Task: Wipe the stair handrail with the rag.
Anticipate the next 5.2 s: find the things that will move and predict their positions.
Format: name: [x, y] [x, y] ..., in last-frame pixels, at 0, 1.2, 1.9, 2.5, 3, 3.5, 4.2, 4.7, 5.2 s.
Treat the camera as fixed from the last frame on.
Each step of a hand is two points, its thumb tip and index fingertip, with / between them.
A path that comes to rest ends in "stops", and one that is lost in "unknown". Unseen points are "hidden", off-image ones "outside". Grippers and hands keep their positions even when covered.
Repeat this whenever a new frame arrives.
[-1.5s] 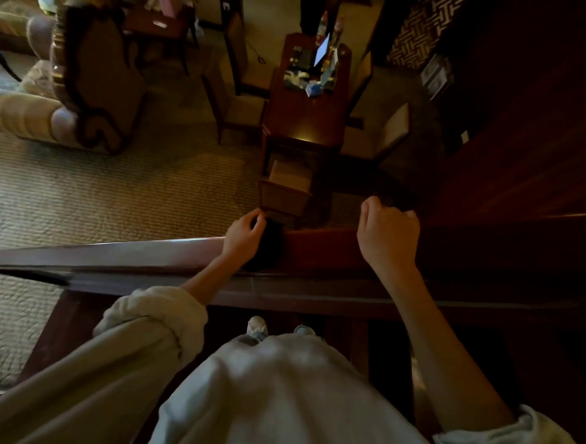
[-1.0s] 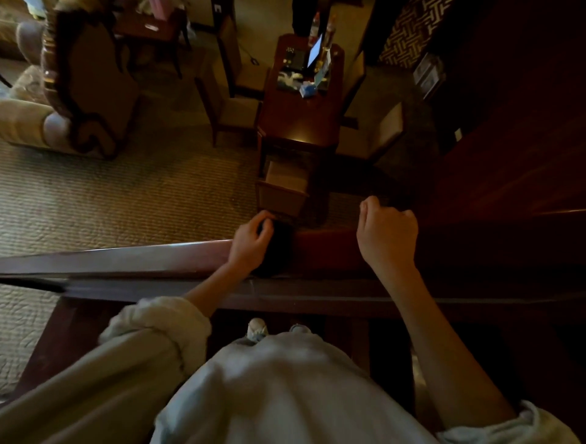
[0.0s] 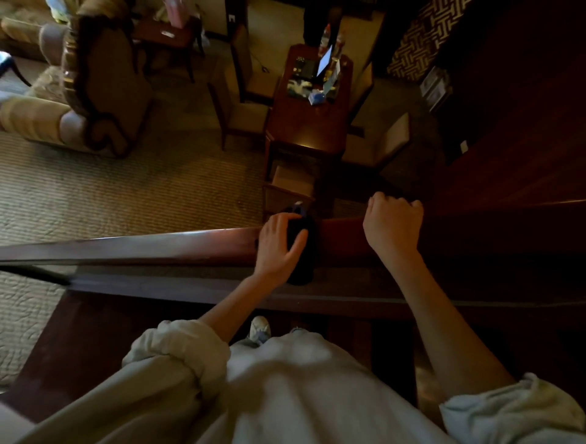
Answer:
dark blue rag: [300, 244] [316, 248] [348, 245] [339, 249] [324, 250] [320, 252] [275, 253] [269, 254] [264, 253]
left hand: [304, 231]/[298, 220] [316, 235]/[316, 220] [348, 246]/[347, 220] [342, 246]/[314, 254] [324, 246]/[298, 264] [327, 244]/[292, 255] [276, 244]/[249, 259] [270, 244]/[247, 261] [266, 244]/[244, 263]

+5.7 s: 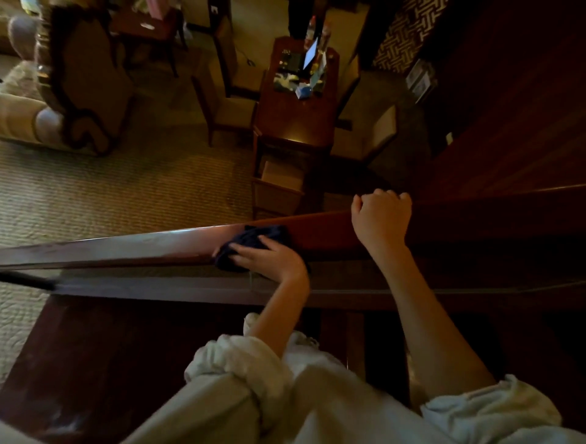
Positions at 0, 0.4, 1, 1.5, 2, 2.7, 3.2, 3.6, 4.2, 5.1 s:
dark blue rag: [255, 245] [296, 233] [281, 242] [274, 237] [219, 237] [212, 239] [211, 239] [201, 237] [204, 232] [223, 229]
left hand: [260, 236]/[233, 244] [306, 230]/[297, 212] [290, 244]/[287, 221] [281, 235]/[286, 213] [242, 229]/[244, 212] [225, 231]/[232, 216] [224, 235]/[228, 218] [220, 223]/[225, 216] [223, 210]/[224, 214] [239, 220]/[244, 229]
right hand: [359, 193]/[367, 211] [343, 198]/[350, 211] [344, 194]/[355, 207] [317, 197]/[325, 210] [251, 201]/[258, 215] [248, 203]/[250, 216] [249, 205]/[253, 218] [247, 205]/[252, 217] [251, 203]/[254, 218] [254, 202]/[256, 214]

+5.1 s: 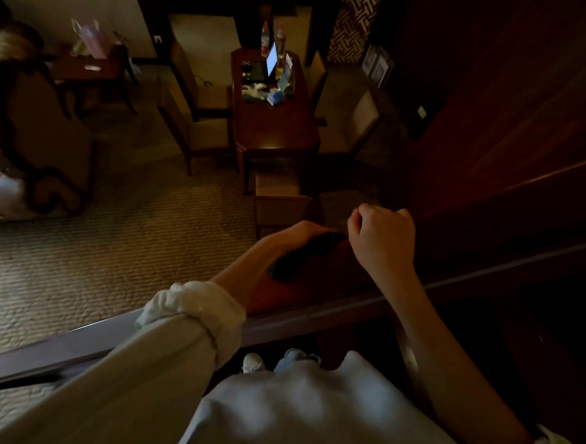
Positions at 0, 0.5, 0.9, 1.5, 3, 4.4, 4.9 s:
dark blue rag: [302, 255] [326, 252] [270, 271] [267, 273] [323, 292] [248, 306] [259, 302]
left hand: [322, 238]/[329, 248] [355, 216]/[356, 232] [295, 238]/[292, 254] [285, 237]/[285, 257] [337, 268]/[318, 267] [255, 293]/[232, 313] [260, 291]/[241, 317]
right hand: [355, 208]/[358, 223] [362, 202]/[364, 204] [354, 206]/[354, 209] [355, 214]/[359, 223] [352, 211]/[358, 220] [347, 215]/[356, 227] [348, 215]/[354, 230]

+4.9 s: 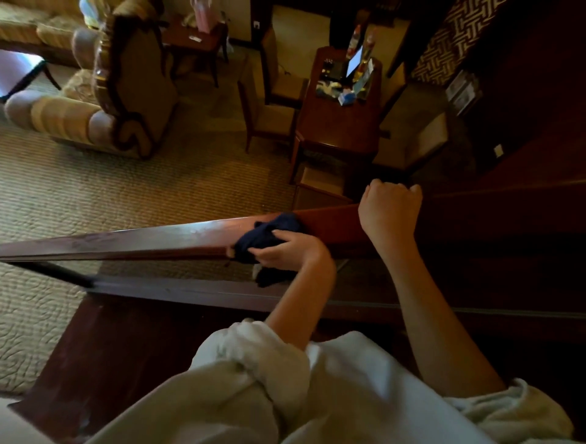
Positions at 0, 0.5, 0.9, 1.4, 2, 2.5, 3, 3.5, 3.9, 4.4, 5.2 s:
dark blue rag: [269, 242] [262, 240] [262, 239] [308, 216] [313, 218] [310, 215] [265, 220] [239, 223] [209, 231] [210, 233] [223, 230]
left hand: [273, 231]/[251, 250] [270, 231]/[247, 247] [270, 229]/[246, 241] [342, 198]/[338, 198] [340, 215]/[347, 204] [341, 209]/[341, 211] [289, 210]/[282, 221] [258, 211]/[258, 214] [227, 231]/[232, 217] [236, 247]/[236, 213] [240, 256]/[242, 226]
right hand: [372, 185]/[375, 201] [369, 186]/[373, 202] [369, 183]/[375, 200] [371, 184]/[375, 200] [379, 193]/[381, 208] [381, 190]/[382, 207] [384, 190]/[386, 206] [282, 205]/[291, 222] [266, 209]/[277, 213] [252, 224]/[262, 212] [272, 216]/[279, 215]

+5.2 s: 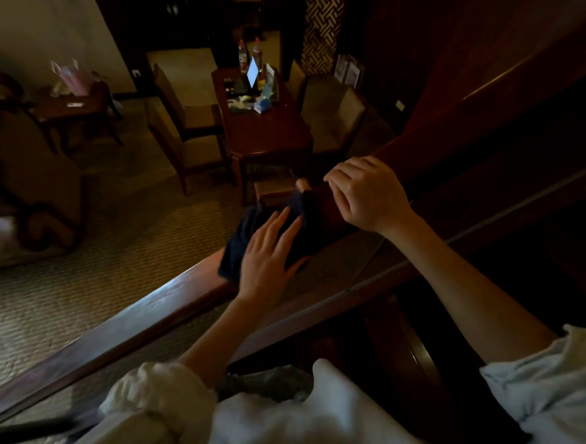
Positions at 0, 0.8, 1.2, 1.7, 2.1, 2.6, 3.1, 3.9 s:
dark blue rag: [270, 233] [233, 264] [281, 240] [266, 243] [234, 260] [210, 260] [260, 242] [261, 262]
left hand: [303, 253]/[292, 216] [269, 271]/[256, 242] [309, 258]/[300, 225] [315, 231]/[298, 209] [268, 240]/[258, 227] [230, 232]/[224, 253] [292, 225]/[280, 210] [256, 237]/[240, 279]

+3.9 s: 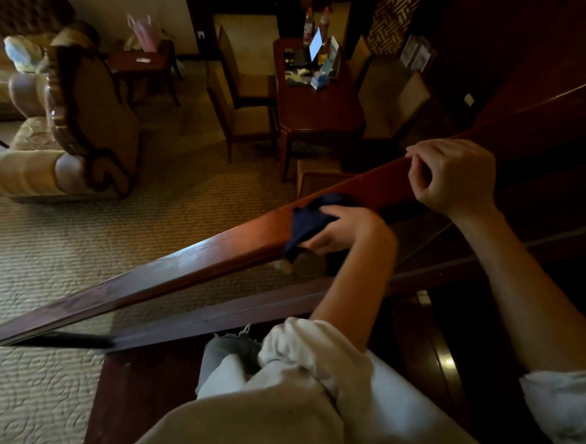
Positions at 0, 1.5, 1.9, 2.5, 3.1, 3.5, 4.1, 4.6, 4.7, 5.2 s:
dark blue rag: [317, 227] [294, 237] [264, 244] [275, 240] [301, 203] [334, 190] [316, 202] [282, 230] [263, 238] [246, 241]
left hand: [317, 202]/[293, 240] [301, 215]/[275, 245] [275, 228]/[250, 255] [289, 219]/[262, 228] [330, 174]/[323, 196] [367, 164]/[360, 181] [353, 184]/[342, 182] [313, 227]/[301, 201] [290, 234]/[279, 210] [277, 241]/[269, 214]
right hand: [416, 152]/[411, 152] [415, 149]/[410, 152] [414, 153]/[410, 154] [414, 153]/[409, 156] [412, 154]/[408, 154] [414, 154]/[409, 155] [417, 153]/[411, 154] [336, 187]/[343, 183] [306, 195]/[314, 191] [291, 194]/[305, 201]

